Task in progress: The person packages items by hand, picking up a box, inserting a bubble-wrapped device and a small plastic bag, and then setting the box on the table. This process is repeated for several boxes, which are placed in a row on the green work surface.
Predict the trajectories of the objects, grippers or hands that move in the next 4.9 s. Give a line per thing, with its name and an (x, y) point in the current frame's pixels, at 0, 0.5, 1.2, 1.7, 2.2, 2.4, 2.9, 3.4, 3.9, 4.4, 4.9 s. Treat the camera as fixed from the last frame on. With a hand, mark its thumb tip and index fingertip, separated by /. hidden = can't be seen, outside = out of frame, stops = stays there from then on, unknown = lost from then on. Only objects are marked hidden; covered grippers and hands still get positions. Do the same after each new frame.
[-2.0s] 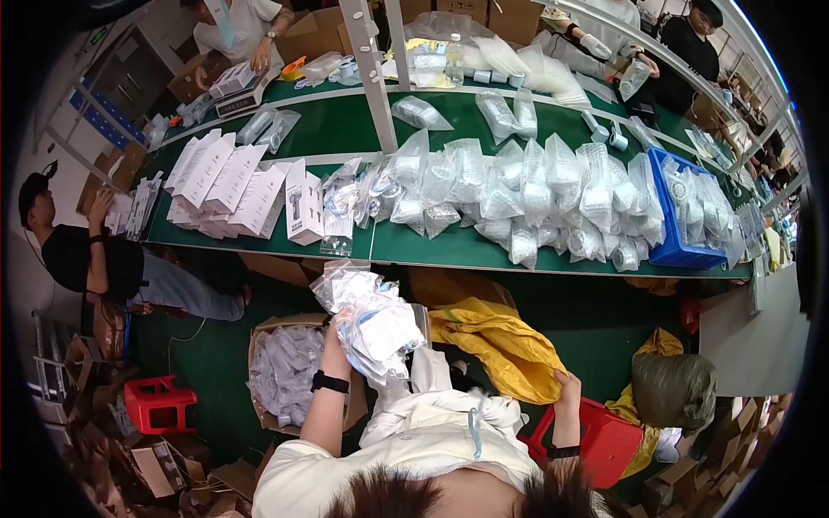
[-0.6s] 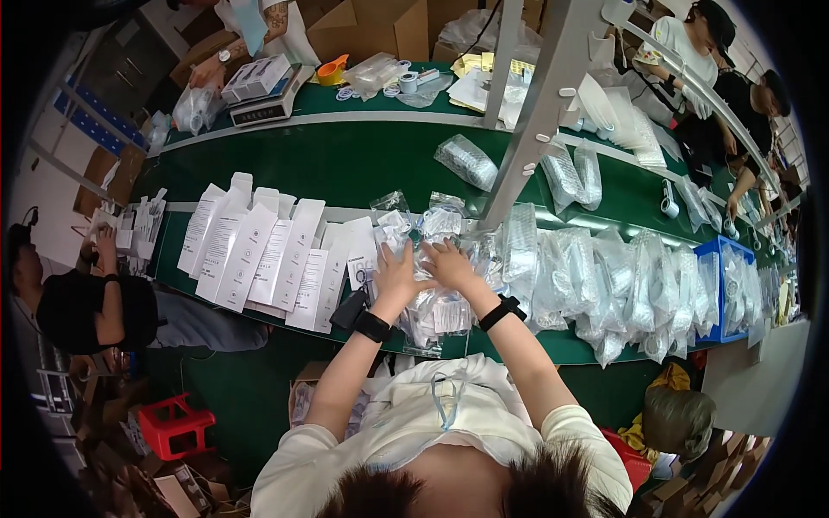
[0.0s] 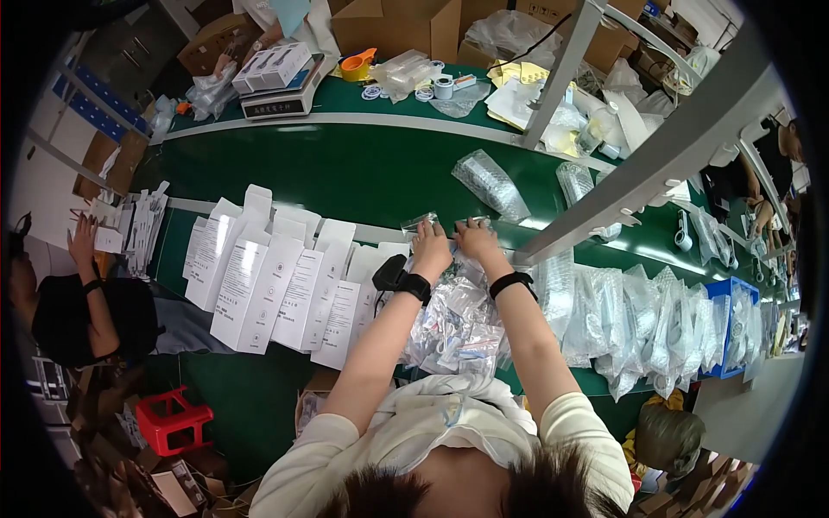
bunch of small plastic accessory bags: (451, 311) (466, 323) (449, 314) stops
stack of open white boxes: (256, 282) (256, 282) (256, 282) (273, 271) (258, 252) (250, 259) stops
white product box: (339, 321) (339, 321) (339, 321) (353, 307) (329, 286) (323, 292) (366, 301) (433, 339) (413, 253) (424, 248) (414, 261)
white product box: (376, 291) (376, 291) (376, 291) (392, 306) (365, 295) (363, 280) stops
bubble-wrapped device: (598, 185) (598, 185) (598, 185) (598, 185) (598, 185) (598, 185) (598, 185) (598, 185) (520, 188) (523, 171) (457, 232)
left hand: (443, 247)/(436, 231) (453, 281)/(454, 262) (302, 364)/(282, 357) (303, 333)/(300, 320) (281, 310)/(278, 300) (280, 328)/(275, 321) (325, 329)/(315, 310) (437, 363)/(414, 293) (417, 270)/(402, 224) (430, 278)/(405, 245) (436, 282)/(404, 255)
right hand: (457, 233)/(458, 214) (479, 288)/(475, 276) (386, 283)/(395, 260) (403, 302)/(412, 274) (382, 298)/(384, 270) (367, 277)/(370, 251) (381, 277)/(391, 270) (471, 364)/(473, 354) (514, 176)/(523, 169) (503, 154)/(544, 139) (434, 246)/(466, 224)

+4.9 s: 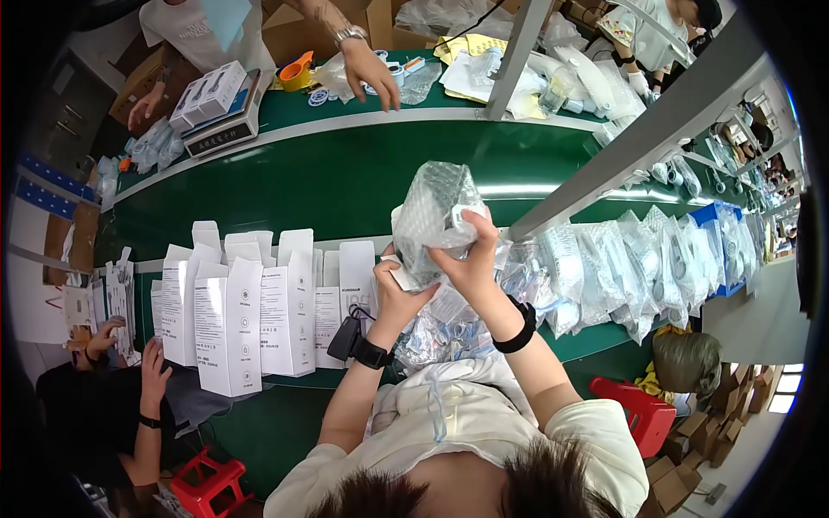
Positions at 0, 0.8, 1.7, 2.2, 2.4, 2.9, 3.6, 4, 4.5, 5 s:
bunch of small plastic accessory bags: (451, 326) (451, 326) (452, 325) (454, 317) (460, 303) (447, 312) stops
white product box: (409, 265) (402, 298) (356, 341) (349, 338) (362, 326) (444, 286) (436, 295) (433, 293) (427, 295) (459, 198)
bubble-wrapped device: (437, 220) (414, 304) (365, 353) (355, 350) (371, 336) (445, 290) (436, 291) (448, 260) (461, 224) (473, 191)
small clear accessory bag: hidden hidden hidden hidden hidden (499, 249) (510, 261) (425, 287) (427, 285) hidden
left hand: (437, 281)/(397, 262) (417, 332)/(370, 296) (375, 371)/(300, 332) (364, 367)/(288, 327) (376, 362)/(312, 321) (441, 317)/(426, 281) (423, 287)/(414, 284) (416, 279)/(410, 276) (418, 273)/(413, 270) (367, 261)/(338, 234)
right hand: (431, 245)/(464, 213) (514, 242)/(515, 229) (458, 334)/(453, 316) (425, 375)/(407, 365) (431, 365)/(415, 359) (505, 247)/(502, 236) (521, 258)/(521, 249) (434, 319)/(423, 315) (428, 337)/(416, 314) (448, 235)/(474, 180)

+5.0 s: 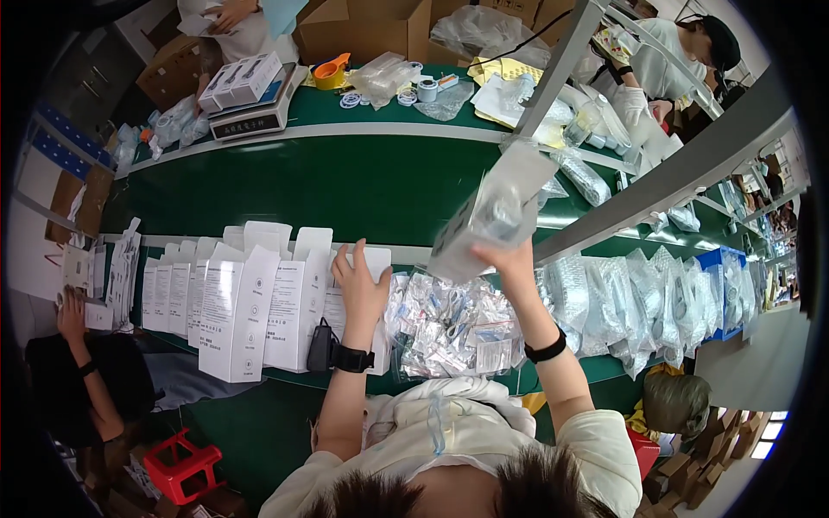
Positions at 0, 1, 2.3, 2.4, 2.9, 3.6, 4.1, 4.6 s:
white product box: (490, 220) (346, 148) stops
white product box: (369, 311) (395, 308) (421, 261) (423, 255) (424, 295) (401, 287) (392, 281) (413, 279)
bubble-wrapped device: (497, 215) (349, 138) (349, 138) (349, 138) hidden hidden hidden hidden
bubble-wrapped device: (547, 185) (547, 185) (486, 166) (490, 200) (444, 244) (409, 294) (413, 290) (418, 285)
small clear accessory bag: hidden (484, 253) (484, 253) (484, 253) (484, 253) (474, 249) (399, 286) hidden
left hand: (384, 270)/(359, 239) (400, 334)/(364, 280) (437, 295)/(394, 264) (445, 292)/(402, 264) (447, 307)/(414, 290) (399, 302)/(390, 288) (389, 289)/(381, 286) (400, 286)/(389, 270)
right hand: (468, 255)/(497, 204) (431, 319)/(403, 300) (501, 150)/(522, 139) (509, 187)/(535, 180) (433, 262)/(465, 223) (487, 256)/(485, 244) (424, 324)/(409, 319) (418, 314)/(422, 242)

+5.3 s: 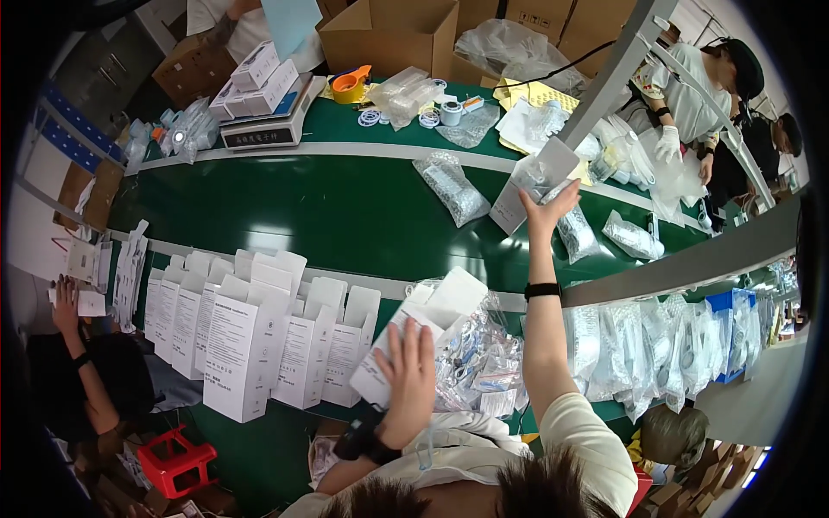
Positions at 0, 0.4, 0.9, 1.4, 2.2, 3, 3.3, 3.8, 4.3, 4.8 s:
white product box: (531, 192) (460, 204) stops
white product box: (408, 342) (437, 367) (445, 365) (454, 340) (434, 363) (447, 359) (444, 361) (445, 363) (477, 326) (582, 174)
white product box: (241, 355) (241, 355) (241, 355) (241, 355) (241, 355) (241, 355) (241, 355) (241, 355) (385, 344) (399, 357)
bubble-wrapped device: (538, 185) (494, 177) (494, 177) (494, 177) (494, 177) hidden hidden hidden hidden hidden
bubble-wrapped device: (451, 188) (434, 182) (480, 214) (527, 329) (439, 377) (444, 375) (452, 363) (465, 345) (476, 328) hidden
small clear accessory bag: hidden hidden hidden hidden (462, 288) (470, 359) (433, 361) hidden hidden hidden
left hand: (424, 364)/(426, 331) (433, 351)/(418, 314) (452, 377)/(456, 321) (466, 376)/(446, 347) (448, 386)/(413, 368) (435, 365)/(431, 349) (422, 352)/(420, 345) (425, 348)/(422, 341) (398, 316)/(379, 287) (414, 348)/(406, 329)
right hand: (533, 189)/(578, 177) (429, 184)/(435, 153) (492, 224)/(549, 175) (532, 305)/(575, 296) (460, 299)/(458, 278) (494, 373)/(477, 367) (461, 390)/(440, 388) (448, 395)/(437, 379) (455, 357)/(482, 301) (566, 172)/(605, 191)

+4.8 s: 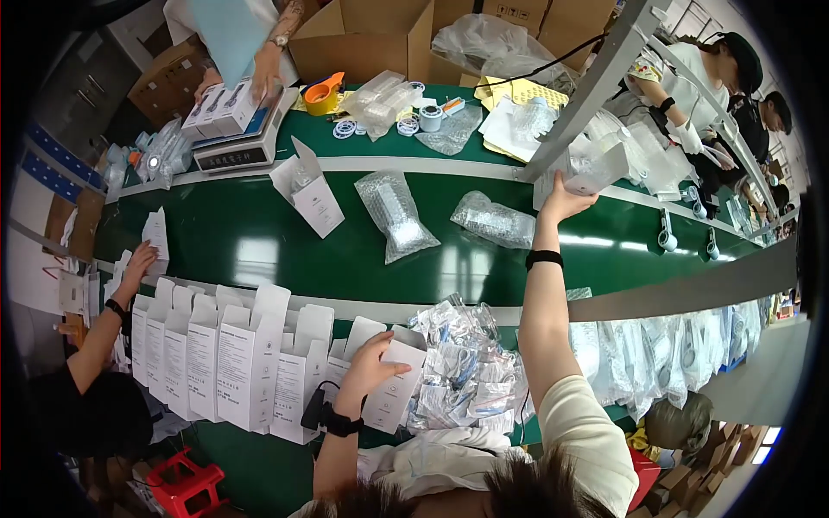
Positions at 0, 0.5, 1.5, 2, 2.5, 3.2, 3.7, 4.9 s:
white product box: (576, 177) (269, 220) stops
white product box: (392, 382) (394, 331) (452, 364) (444, 375) (425, 390) (410, 423) (404, 427) (414, 401)
bubble-wrapped device: (494, 220) (478, 216) (498, 321) (487, 341) (454, 360) (413, 408) (405, 415) (421, 408)
small clear accessory bag: hidden hidden hidden hidden hidden (466, 312) (466, 326) (517, 355)
left hand: (408, 368)/(398, 349) (433, 347)/(384, 318) (453, 349)/(425, 317) (458, 367)/(423, 336) (444, 372)/(402, 358) (409, 393)/(414, 366) (406, 381)/(416, 359) (392, 334)/(397, 321)
right hand: (557, 171)/(598, 189) (470, 236)/(470, 199) (527, 304)/(550, 292) (519, 301)/(530, 285) (460, 354)/(462, 324) (473, 309)/(472, 298) (473, 322)/(473, 315) (525, 332)/(528, 312)

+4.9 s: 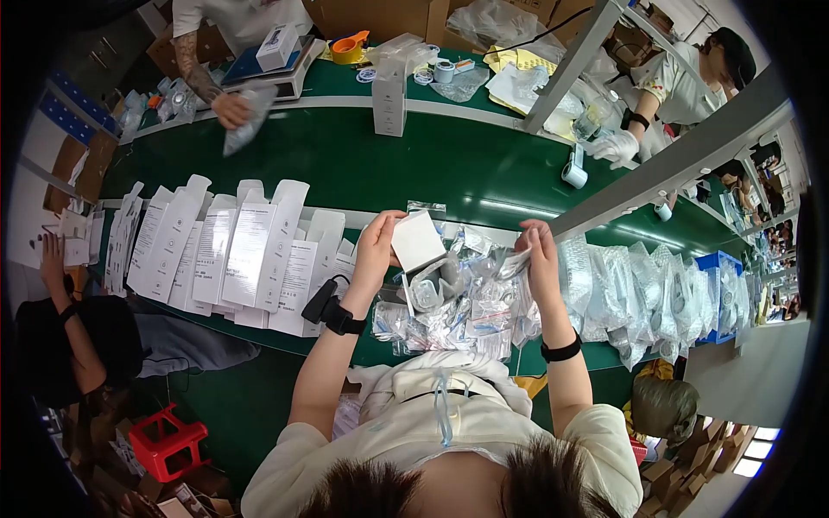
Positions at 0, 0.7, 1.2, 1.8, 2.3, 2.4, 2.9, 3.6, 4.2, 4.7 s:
white product box: (425, 265) (434, 265) (420, 254) (426, 252) (442, 260) (447, 242) (502, 150) (471, 140) stops
white product box: (341, 272) (341, 272) (341, 272) (341, 272) (341, 272) (341, 272) (378, 264) (462, 263) (463, 252) (437, 242)
bubble-wrapped device: (429, 287) hidden hidden hidden (448, 263) (445, 246) (503, 142) (468, 131) stops
bubble-wrapped device: hidden (572, 273) (572, 273) (572, 273) (572, 273) (572, 273) (572, 273) (565, 280) (587, 282) (472, 242)
small clear accessory bag: (516, 263) (463, 263) (436, 257) (441, 257) hidden hidden hidden hidden hidden hidden
left hand: (403, 225)/(408, 218) (426, 277)/(424, 264) (409, 252)/(409, 247) (415, 254)/(413, 249) (415, 262)/(414, 250) (397, 257)/(390, 237) (380, 299)/(376, 272) (452, 310)/(442, 253) (456, 293)/(434, 258) (449, 293)/(417, 268)
right hand: (523, 238)/(525, 224) (475, 272)/(472, 261) (447, 287)/(436, 276) (447, 289)/(436, 271) (441, 292)/(452, 244) (448, 279)/(460, 230) (486, 163)/(528, 143) (573, 244)/(582, 237) (626, 278)/(641, 268) (473, 254)/(499, 220)

